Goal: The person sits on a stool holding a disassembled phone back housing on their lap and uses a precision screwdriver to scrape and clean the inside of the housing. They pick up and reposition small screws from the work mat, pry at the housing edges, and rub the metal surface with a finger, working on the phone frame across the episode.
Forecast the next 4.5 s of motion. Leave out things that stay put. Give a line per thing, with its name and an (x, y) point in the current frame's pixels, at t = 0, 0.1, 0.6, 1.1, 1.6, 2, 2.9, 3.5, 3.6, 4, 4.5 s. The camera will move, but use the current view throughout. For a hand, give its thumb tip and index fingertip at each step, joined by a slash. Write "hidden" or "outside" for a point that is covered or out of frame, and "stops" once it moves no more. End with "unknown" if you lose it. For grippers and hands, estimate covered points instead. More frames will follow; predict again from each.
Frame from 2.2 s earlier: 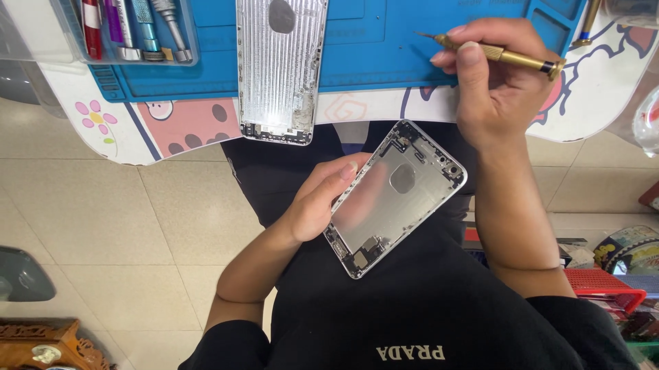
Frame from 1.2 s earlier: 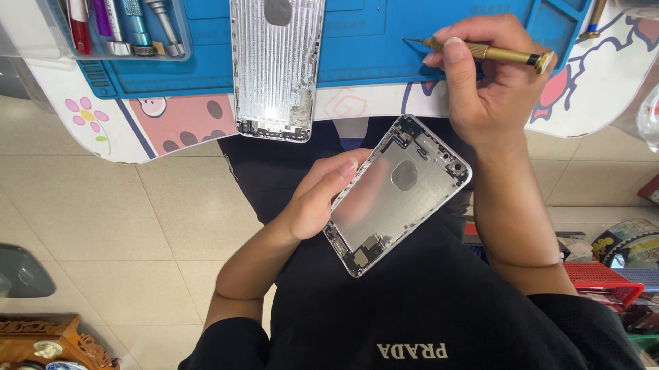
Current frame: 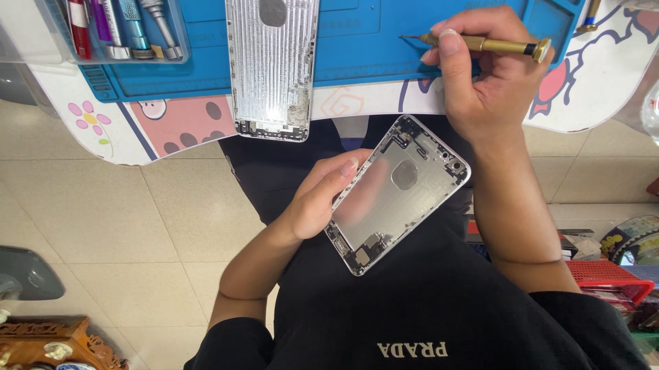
gold precision screwdriver: (479, 44) (479, 44) (490, 41) (447, 226) (421, 221) (417, 218) (429, 219) (509, 113) (506, 82) (474, 50) (464, 63)
left hand: (352, 164)/(390, 158) (352, 164)/(390, 158) (349, 162)/(390, 156) (348, 164)/(391, 155) (342, 163)/(391, 155) (341, 165)/(390, 156) (345, 167)/(391, 158) (360, 176)/(390, 153) (363, 177)/(392, 154) (363, 174)/(393, 148) (367, 172)/(397, 149)
right hand: (452, 35)/(450, 35) (451, 35)/(449, 35) (473, 45)/(467, 33) (425, 220)/(437, 214) (397, 207)/(398, 204) (392, 203)/(391, 199) (401, 202)/(403, 195) (483, 119)/(500, 100) (491, 90)/(502, 71) (451, 45)/(451, 37) (450, 58)/(448, 43)

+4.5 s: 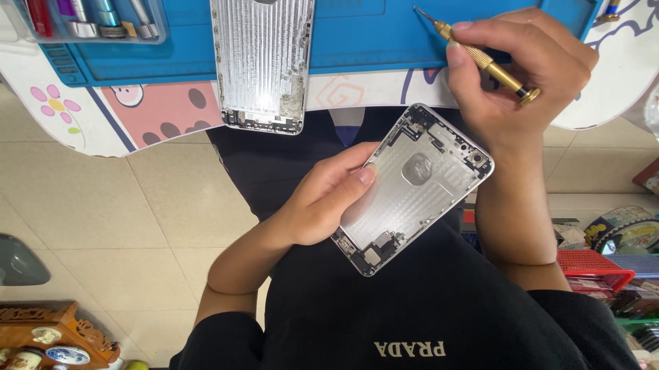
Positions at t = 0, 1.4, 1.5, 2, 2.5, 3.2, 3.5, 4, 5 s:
silver phone back housing with black components: (408, 190) (408, 197) (412, 200) (404, 232) (407, 234) (407, 221) (406, 200) (405, 200) (403, 205)
gold precision screwdriver: (479, 57) (516, 230) (475, 246) (441, 266) (446, 273) (510, 266) (502, 73) (471, 75) (546, 42)
left hand: (369, 172)/(400, 148) (370, 180)/(403, 155) (372, 185)/(405, 159) (378, 218)/(412, 187) (380, 223)/(415, 192) (375, 208)/(409, 174) (371, 186)/(399, 153) stops
right hand: (463, 50)/(463, 33) (477, 216)/(489, 202) (439, 233)/(452, 224) (415, 242)/(415, 243) (411, 255)/(421, 252) (476, 239)/(487, 233) (495, 74)/(501, 51) (458, 69)/(455, 30) (530, 54)/(535, 28)

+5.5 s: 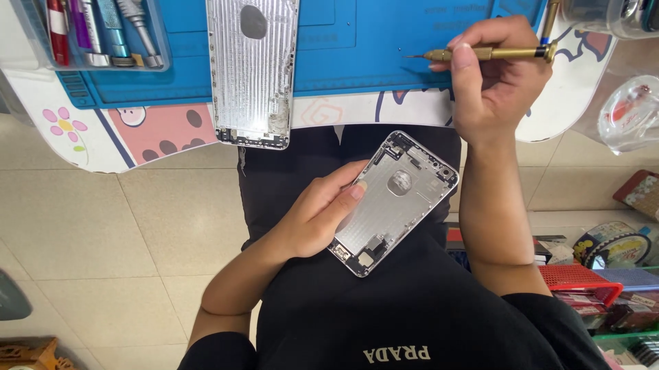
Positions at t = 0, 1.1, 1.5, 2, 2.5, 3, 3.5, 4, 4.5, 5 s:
gold precision screwdriver: (482, 53) (469, 58) (478, 56) (462, 70) (463, 72) (440, 96) (427, 89) (432, 87) stops
right hand: (463, 44)/(463, 43) (449, 43)/(456, 46) (447, 53)/(452, 43) (434, 61)/(439, 59) (437, 63)/(440, 56) (429, 89)/(430, 77) (416, 88)/(420, 73) (425, 87)/(424, 71) (428, 86)/(428, 71) (428, 85)/(428, 77)

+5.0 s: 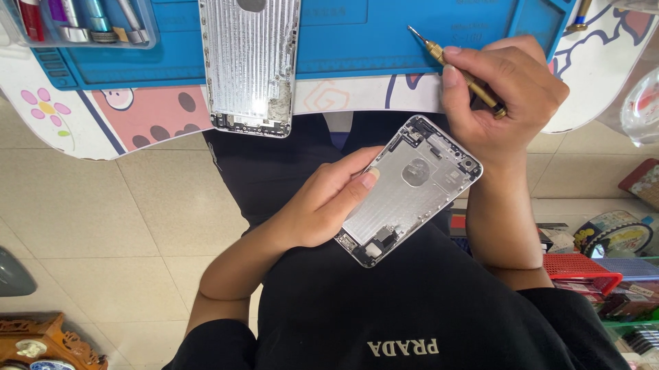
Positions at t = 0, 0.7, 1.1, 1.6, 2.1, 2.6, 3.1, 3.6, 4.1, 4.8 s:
gold precision screwdriver: (458, 72) (506, 86) (519, 98) (516, 105) (513, 107) (514, 106) (518, 104) (517, 104) (525, 98) (528, 93)
left hand: (373, 176)/(398, 150) (378, 179)/(401, 154) (383, 177)/(405, 157) (389, 175)/(411, 156) (388, 176)/(410, 157) (390, 177)/(412, 158) (392, 179)/(413, 160) (392, 178)/(411, 158) (390, 180)/(409, 159) (387, 179)/(406, 158)
right hand: (451, 66)/(452, 57) (499, 81)/(509, 64) (514, 91)/(525, 76) (509, 99)/(519, 86) (506, 100)/(517, 88) (509, 99)/(518, 86) (511, 99)/(520, 86) (514, 97)/(522, 85) (518, 92)/(527, 79) (525, 88)/(529, 80)

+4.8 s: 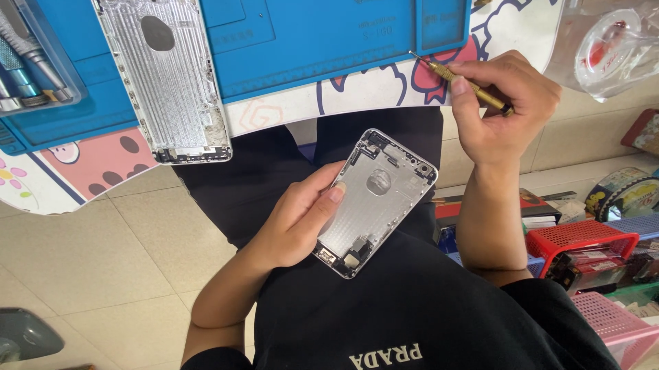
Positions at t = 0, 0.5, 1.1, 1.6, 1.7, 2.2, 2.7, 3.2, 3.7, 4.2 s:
silver phone back housing with black components: (370, 202) (369, 202) (371, 229) (371, 237) (370, 238) (369, 238) (365, 234) (350, 245) (346, 240) (346, 239)
gold precision screwdriver: (463, 83) (474, 82) (454, 244) (436, 253) (439, 258) (418, 249) (411, 243) (415, 257) (407, 237) (406, 235)
left hand: (340, 191)/(361, 166) (337, 191)/(360, 165) (337, 225)/(360, 188) (339, 234)/(363, 190) (340, 236)/(361, 191) (339, 240)/(355, 192) (339, 243)/(352, 189) (292, 241)/(363, 197) (289, 231)/(366, 189) (287, 230)/(365, 189)
right hand: (459, 79)/(460, 71) (467, 76)/(470, 66) (431, 249)/(449, 235) (411, 268)/(421, 251) (406, 275)/(418, 254) (393, 265)/(399, 240) (386, 258)/(394, 236) (389, 265)/(397, 246) (381, 252)/(389, 228) (381, 246)/(389, 225)

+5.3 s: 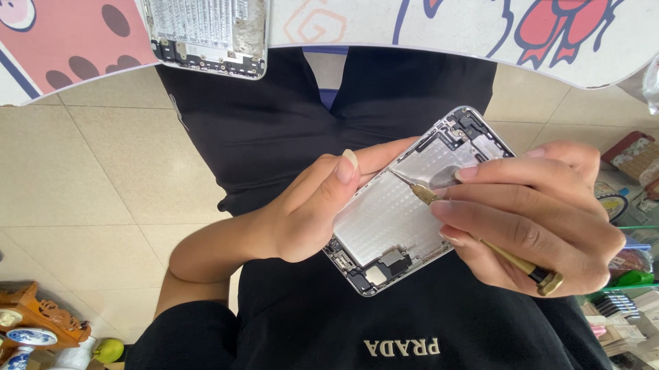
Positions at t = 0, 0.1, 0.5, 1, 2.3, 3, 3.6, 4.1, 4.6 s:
silver phone back housing with black components: (420, 201) (423, 199) (424, 185) (423, 163) (422, 165) (423, 158) (422, 162) (417, 164) (324, 70)
gold precision screwdriver: (473, 227) (472, 227) (456, 217) (441, 183) (453, 188) (444, 184) (451, 193) (468, 194) (403, 44)
left hand: (351, 159)/(428, 145) (350, 155)/(424, 144) (349, 143)/(419, 129) (345, 131)/(409, 116) (337, 131)/(406, 107) (341, 132)/(402, 107) (347, 142)/(399, 110) (373, 162)/(403, 101) (263, 29)/outside
right hand: (434, 223)/(450, 214) (433, 224)/(448, 216) (434, 214)/(442, 204) (429, 182)/(433, 162) (421, 176)/(453, 135) (424, 176)/(438, 146) (435, 186)/(451, 157) (444, 180)/(469, 154) (380, 41)/(407, 4)

